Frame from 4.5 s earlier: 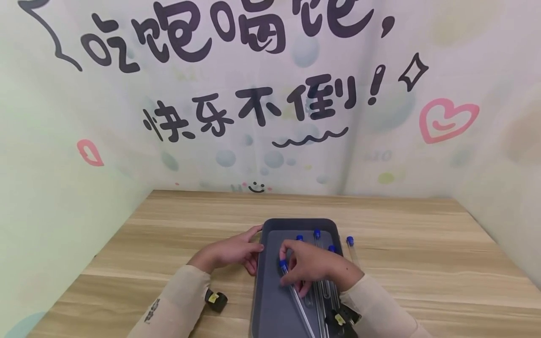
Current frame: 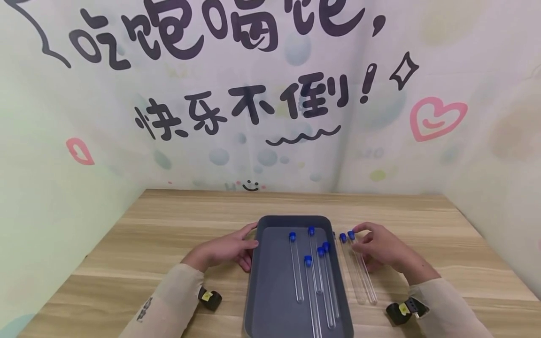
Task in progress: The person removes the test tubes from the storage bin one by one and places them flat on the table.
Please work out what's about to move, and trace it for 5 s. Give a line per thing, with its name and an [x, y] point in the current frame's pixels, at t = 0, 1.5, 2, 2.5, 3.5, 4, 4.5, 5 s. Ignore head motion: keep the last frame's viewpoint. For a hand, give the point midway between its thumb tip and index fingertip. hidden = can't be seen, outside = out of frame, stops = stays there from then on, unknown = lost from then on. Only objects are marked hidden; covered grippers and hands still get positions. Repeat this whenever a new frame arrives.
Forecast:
right hand: [351, 240] [346, 232] [331, 236] [321, 242] [289, 232] [279, 230] [281, 232] [285, 236]

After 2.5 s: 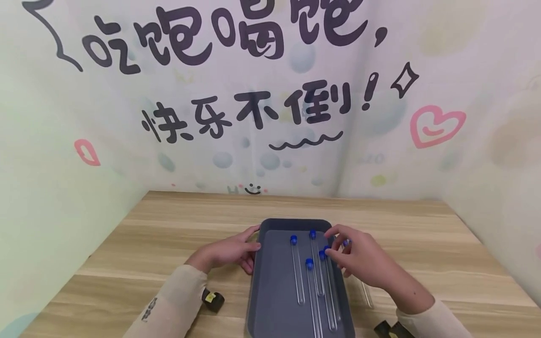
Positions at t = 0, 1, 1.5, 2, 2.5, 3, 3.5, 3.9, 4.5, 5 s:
right hand: [323, 245] [292, 235] [282, 232] [284, 234] [288, 239] [288, 244] stops

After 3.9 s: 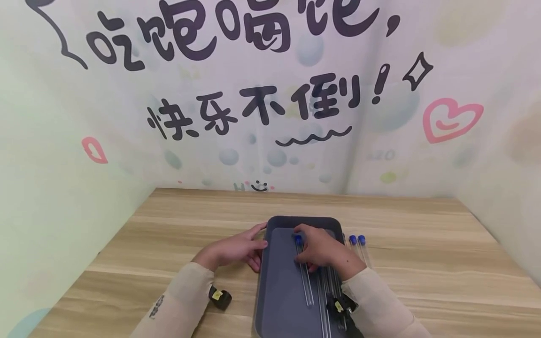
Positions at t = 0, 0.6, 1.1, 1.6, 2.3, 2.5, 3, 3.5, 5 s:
clear test tube with blue cap: [305, 270] [304, 271] [302, 269] [298, 260] [308, 250] [317, 253] [337, 258] [352, 254] [378, 262]
right hand: [293, 244] [294, 246] [292, 243] [290, 231] [300, 220] [308, 221] [330, 226] [342, 222] [366, 231]

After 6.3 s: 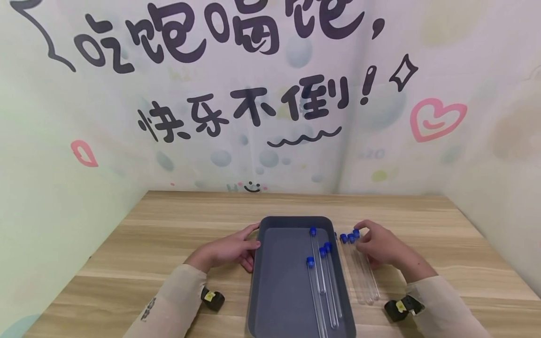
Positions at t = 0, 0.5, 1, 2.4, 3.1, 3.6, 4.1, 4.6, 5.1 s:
right hand: [355, 238] [353, 239] [354, 236] [306, 224] [292, 240] [291, 244] [293, 241] [294, 239] [292, 243]

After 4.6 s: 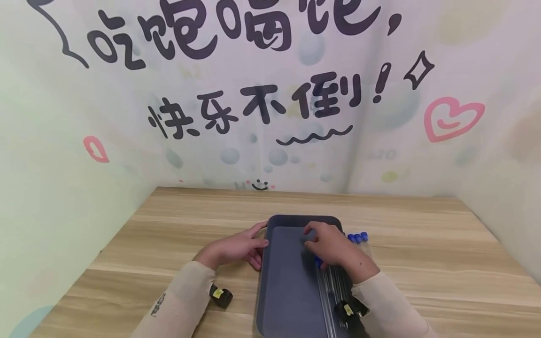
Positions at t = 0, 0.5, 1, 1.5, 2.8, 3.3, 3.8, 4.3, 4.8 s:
clear test tube with blue cap: [326, 301] [324, 301] [323, 302] [320, 302] [318, 293] [320, 286] [320, 278] [325, 270] [331, 265]
right hand: [303, 238] [301, 243] [299, 249] [296, 256] [294, 249] [298, 243] [302, 237] [307, 231] [314, 227]

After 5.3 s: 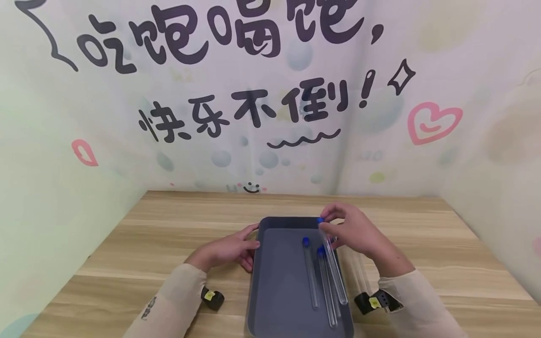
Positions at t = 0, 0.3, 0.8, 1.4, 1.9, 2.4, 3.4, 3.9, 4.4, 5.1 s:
clear test tube with blue cap: [333, 261] [345, 257] [358, 262] [369, 258] [374, 261] [373, 262] [373, 268] [371, 270] stops
right hand: [319, 222] [331, 219] [344, 225] [357, 222] [359, 225] [363, 228] [362, 235] [363, 238] [361, 231] [330, 227]

